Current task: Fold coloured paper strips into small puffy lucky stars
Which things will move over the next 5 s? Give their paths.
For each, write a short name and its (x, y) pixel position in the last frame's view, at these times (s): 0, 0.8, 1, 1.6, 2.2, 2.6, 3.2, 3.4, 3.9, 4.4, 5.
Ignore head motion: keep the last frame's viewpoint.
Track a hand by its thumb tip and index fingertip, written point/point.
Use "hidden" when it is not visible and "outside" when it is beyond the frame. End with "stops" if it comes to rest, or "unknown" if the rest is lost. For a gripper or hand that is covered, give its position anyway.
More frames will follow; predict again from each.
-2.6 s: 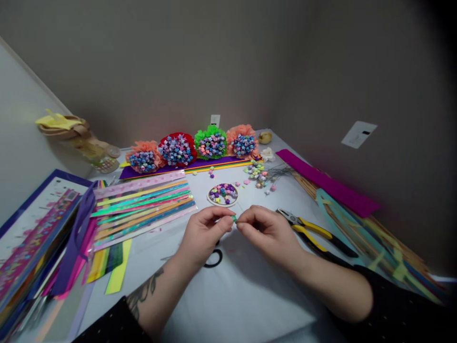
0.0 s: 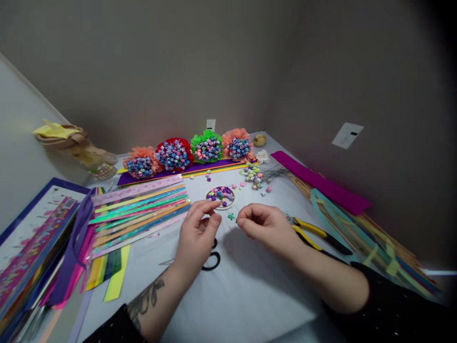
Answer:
green paper star on thin wire: (231, 216) (233, 228) (233, 229) (232, 224) (234, 222) (277, 180) (232, 193) (218, 197) (203, 204) (201, 201) (194, 198)
left hand: (221, 215)/(224, 208) (227, 230)/(232, 230) (227, 232)/(233, 232) (223, 226)/(227, 226) (221, 229)/(226, 231) (209, 215)/(212, 221) (232, 226)/(229, 226) (228, 218)/(229, 217) (214, 208)/(209, 215) (211, 204)/(206, 211) (204, 200)/(200, 207)
right hand: (238, 222)/(240, 227) (240, 225)/(236, 230) (239, 225)/(236, 231) (240, 220)/(237, 225) (230, 228)/(233, 223) (272, 183)/(274, 181) (250, 200)/(248, 214) (231, 235)/(236, 250) (223, 243)/(231, 243) (224, 243)/(229, 242) (229, 234)/(229, 238)

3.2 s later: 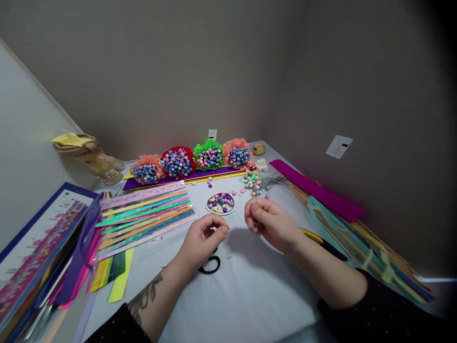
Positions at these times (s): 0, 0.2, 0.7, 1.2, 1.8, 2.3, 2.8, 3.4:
green paper star on thin wire: (232, 199) (219, 202) (205, 209) (203, 206) (197, 203) (192, 202) (188, 200) (194, 204)
left hand: (232, 230)/(229, 231) (228, 222)/(229, 221) (215, 212)/(211, 220) (213, 209)/(208, 216) (206, 205)/(202, 212) (203, 204)/(199, 210) (197, 201)/(196, 206) (204, 207)/(200, 210)
right hand: (248, 205)/(247, 219) (230, 237)/(235, 253) (223, 246)/(231, 247) (224, 246)/(229, 246) (229, 238)/(229, 242) (229, 239)/(229, 245) (226, 243)/(231, 246) (222, 244)/(226, 247)

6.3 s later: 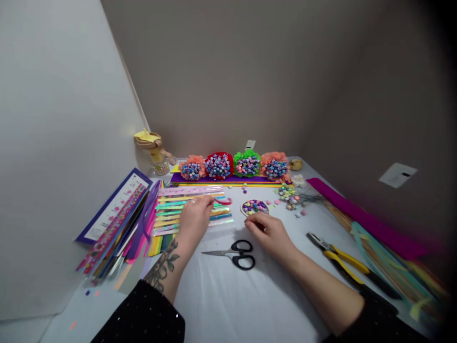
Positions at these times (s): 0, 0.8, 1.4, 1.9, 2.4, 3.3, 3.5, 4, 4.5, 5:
pink patterned paper strip: (221, 202) (225, 199) (219, 193) (217, 197) (233, 218) (234, 221) (234, 222) (235, 224) (235, 226) (239, 211)
pink paper strip with pale back: hidden hidden hidden hidden hidden hidden hidden hidden (250, 247) (235, 240)
left hand: (210, 206)/(213, 205) (203, 202)/(205, 204) (203, 201)/(204, 202) (202, 202)/(203, 197) (226, 217)/(230, 217) (226, 217)/(230, 219) (225, 217)/(229, 218) (224, 217)/(230, 219) (225, 218)/(231, 220) (233, 225)/(235, 221)
right hand: (248, 223)/(246, 228) (247, 224)/(244, 229) (246, 225)/(243, 230) (246, 225)/(243, 229) (246, 216)/(241, 215) (242, 223)/(240, 228) (241, 224)/(241, 230) (242, 226)/(242, 232) (243, 226)/(245, 235) (245, 219)/(241, 223)

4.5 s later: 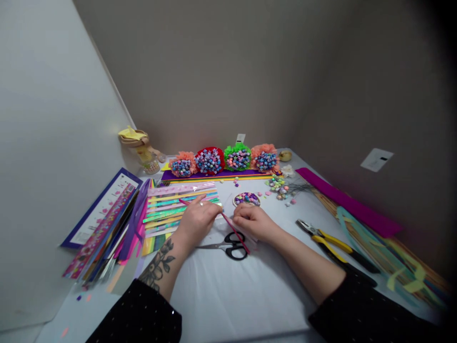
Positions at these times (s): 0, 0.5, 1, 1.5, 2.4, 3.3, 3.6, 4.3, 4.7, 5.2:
pink patterned paper strip: (227, 219) (230, 204) (224, 204) (210, 213) (232, 206) (238, 213) (236, 216) (227, 239) (226, 230) (233, 217)
pink paper strip with pale back: (239, 238) (225, 233) (233, 241) (200, 248) (176, 219) stops
left hand: (216, 212)/(222, 214) (225, 219)/(227, 215) (206, 205)/(209, 207) (186, 196)/(190, 193) (227, 215)/(230, 208) (244, 222)/(240, 235) (237, 215)/(235, 227) (219, 206)/(216, 209) (215, 205)/(215, 209) (227, 217)/(232, 221)
right hand: (234, 219)/(237, 227) (236, 212)/(233, 216) (252, 201)/(245, 199) (262, 194)/(259, 198) (248, 204)/(243, 207) (238, 213)/(241, 215) (237, 214)/(239, 216) (233, 239)/(223, 246) (230, 245)/(233, 253) (235, 215)/(238, 226)

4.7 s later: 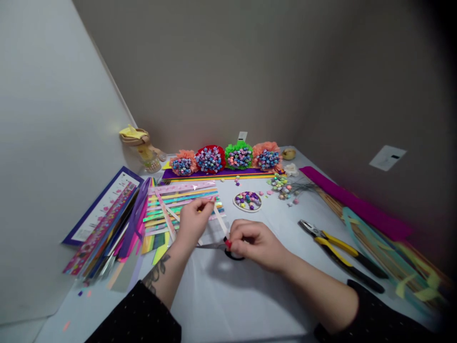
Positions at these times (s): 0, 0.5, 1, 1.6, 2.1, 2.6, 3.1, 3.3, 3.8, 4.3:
pink patterned paper strip: (224, 230) (232, 217) (238, 214) (251, 212) (231, 213) (237, 215) (240, 209) (236, 215) (241, 209) (239, 210)
left hand: (214, 204)/(214, 208) (226, 216)/(231, 220) (239, 221)/(241, 228) (240, 232)/(239, 240) (234, 220)/(230, 224) (229, 216)/(233, 219) (232, 222)/(235, 228) (233, 220)/(235, 227) (231, 219)/(235, 221) (231, 221)/(236, 225)
right hand: (227, 246)/(230, 253) (234, 215)/(237, 226) (238, 214)/(241, 210) (272, 192)/(265, 178) (237, 219)/(237, 219) (234, 222)/(239, 224) (242, 208)/(242, 213) (237, 217)/(240, 219) stops

